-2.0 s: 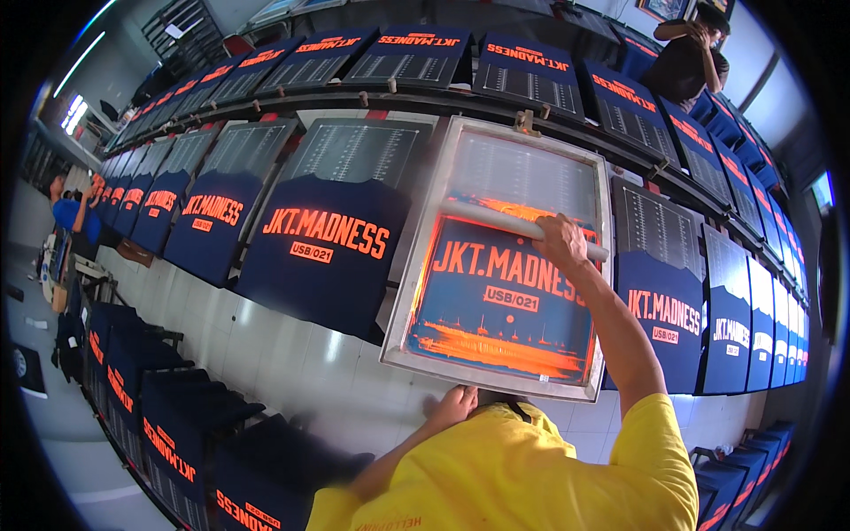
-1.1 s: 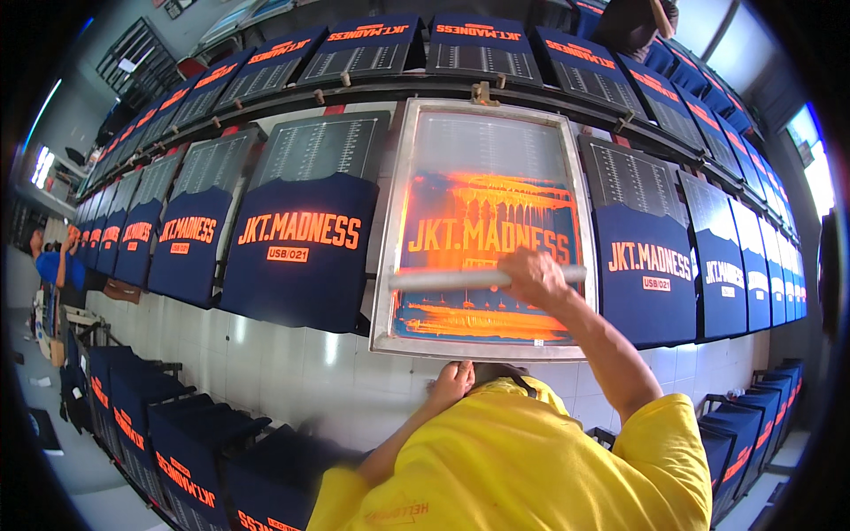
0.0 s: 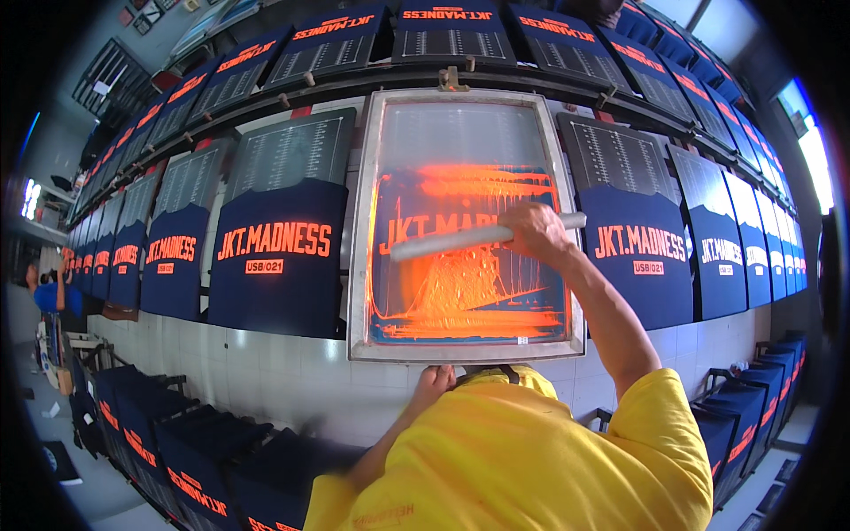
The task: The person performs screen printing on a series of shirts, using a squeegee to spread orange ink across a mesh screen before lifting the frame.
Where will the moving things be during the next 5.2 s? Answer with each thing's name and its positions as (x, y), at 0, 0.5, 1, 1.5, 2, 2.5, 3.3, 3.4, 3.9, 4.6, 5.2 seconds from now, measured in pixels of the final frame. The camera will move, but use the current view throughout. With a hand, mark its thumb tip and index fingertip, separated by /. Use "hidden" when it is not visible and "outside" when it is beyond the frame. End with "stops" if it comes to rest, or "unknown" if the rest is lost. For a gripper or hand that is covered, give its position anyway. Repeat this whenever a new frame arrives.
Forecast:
metal squeegee: (489, 235) (477, 334) (475, 342) (473, 340) (473, 340) (473, 340) (476, 336) (482, 315) (477, 337) (477, 204) (465, 293)
left hand: (448, 363)/(447, 382) (446, 358)/(445, 376) (449, 365)/(450, 370) (348, 319)/(343, 312) (346, 319)/(342, 316) (389, 368)/(387, 340) (391, 339)/(403, 322) (393, 319)/(406, 304) (392, 337)/(405, 319) (395, 210)/(406, 198) (369, 301)/(382, 284)
right hand: (508, 240)/(505, 228) (501, 344)/(498, 333) (485, 370)/(494, 340) (577, 304)/(577, 296) (575, 305)/(573, 300) (554, 362)/(552, 332) (556, 349)/(558, 337) (558, 332)/(560, 321) (561, 340)/(562, 329) (552, 205)/(553, 198) (553, 300)/(551, 288)

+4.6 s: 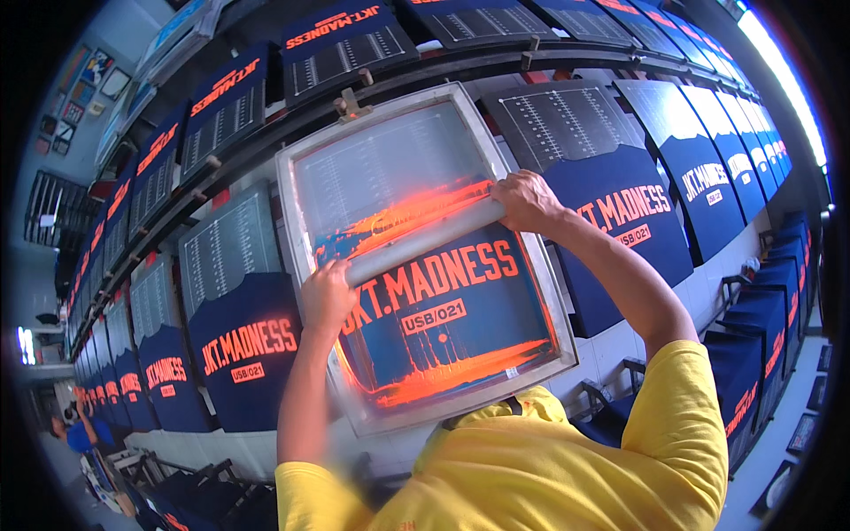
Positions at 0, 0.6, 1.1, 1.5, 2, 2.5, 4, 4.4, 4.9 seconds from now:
metal squeegee: (424, 239) (440, 342) (445, 358) (413, 260) (395, 221) (419, 283) (456, 388) (455, 386) (448, 376)
left hand: (341, 282)/(346, 265) (349, 385)/(355, 366) (360, 390)/(364, 373) (328, 299)/(334, 283) (308, 265)/(314, 252) (314, 333)/(318, 316) (339, 384)/(340, 391) (334, 381)/(340, 387) (321, 378)/(329, 381)
right hand: (505, 213)/(504, 204) (534, 324)/(527, 315) (530, 338)/(525, 329) (498, 241)/(494, 231) (495, 194)/(490, 183) (539, 262)/(534, 250) (568, 305)/(564, 296) (563, 303)/(559, 295) (556, 293)/(550, 295)

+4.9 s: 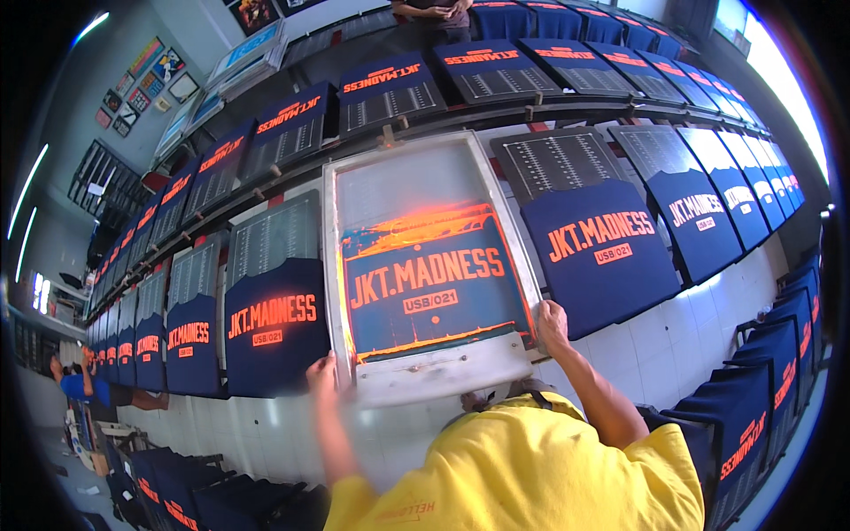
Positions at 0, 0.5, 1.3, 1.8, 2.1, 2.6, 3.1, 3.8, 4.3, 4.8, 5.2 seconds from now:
metal squeegee: (442, 372) (519, 355) (637, 328) (633, 325) (630, 323) (622, 317) (621, 319) (620, 319) (636, 312) (639, 297) (633, 240)
framed mesh printing screen: (425, 258) (490, 233) (616, 222) (607, 222) (606, 221) (600, 217) (599, 215) (602, 217) (614, 219) (620, 221) (611, 219)
left hand: (331, 352)/(337, 358) (386, 348)/(392, 355) (551, 318)/(545, 323) (541, 325)/(537, 332) (537, 324)/(534, 331) (527, 316)/(523, 323) (522, 319)/(521, 325) (532, 313)/(526, 326) (551, 322)/(547, 329) (624, 335)/(627, 340) (619, 331)/(628, 342)
right hand: (544, 302)/(541, 307) (610, 278)/(601, 283) (696, 269)/(690, 277) (689, 263)/(684, 273) (687, 261)/(681, 270) (680, 258)/(675, 264) (680, 258)/(676, 265) (678, 257)/(672, 264) (672, 291)/(670, 271) (652, 300)/(649, 286) (644, 246)/(647, 234)

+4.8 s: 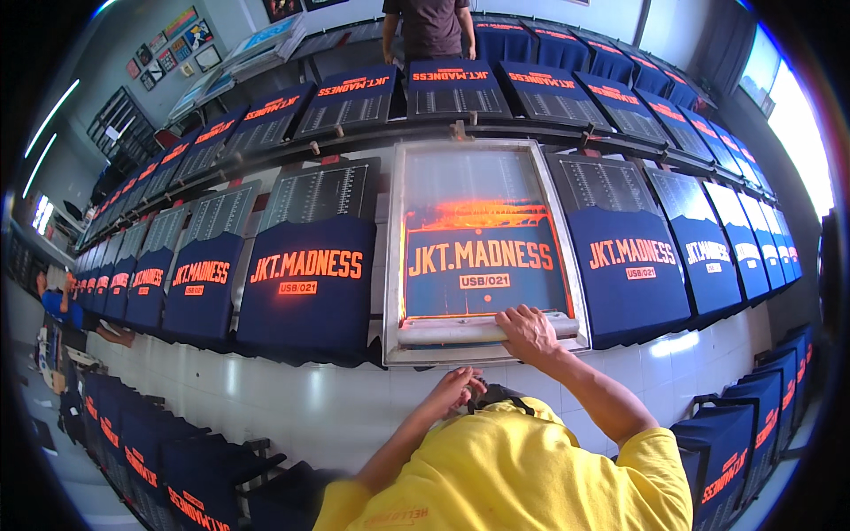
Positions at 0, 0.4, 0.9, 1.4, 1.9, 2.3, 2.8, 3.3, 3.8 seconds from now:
metal squeegee: (487, 332) (494, 269) (483, 220) (479, 230) (481, 221) (480, 224) (483, 225) (479, 225) (472, 222)
left hand: (469, 368)/(480, 375) (474, 363)/(487, 379) (474, 373)/(478, 390) stops
right hand: (508, 339)/(503, 323) (509, 278)/(511, 265) (498, 227)/(496, 216) (494, 235)/(493, 222) (497, 228)/(494, 216) (496, 231)/(495, 220) (498, 230)/(498, 219) (493, 226)/(493, 219) (491, 226)/(493, 221)

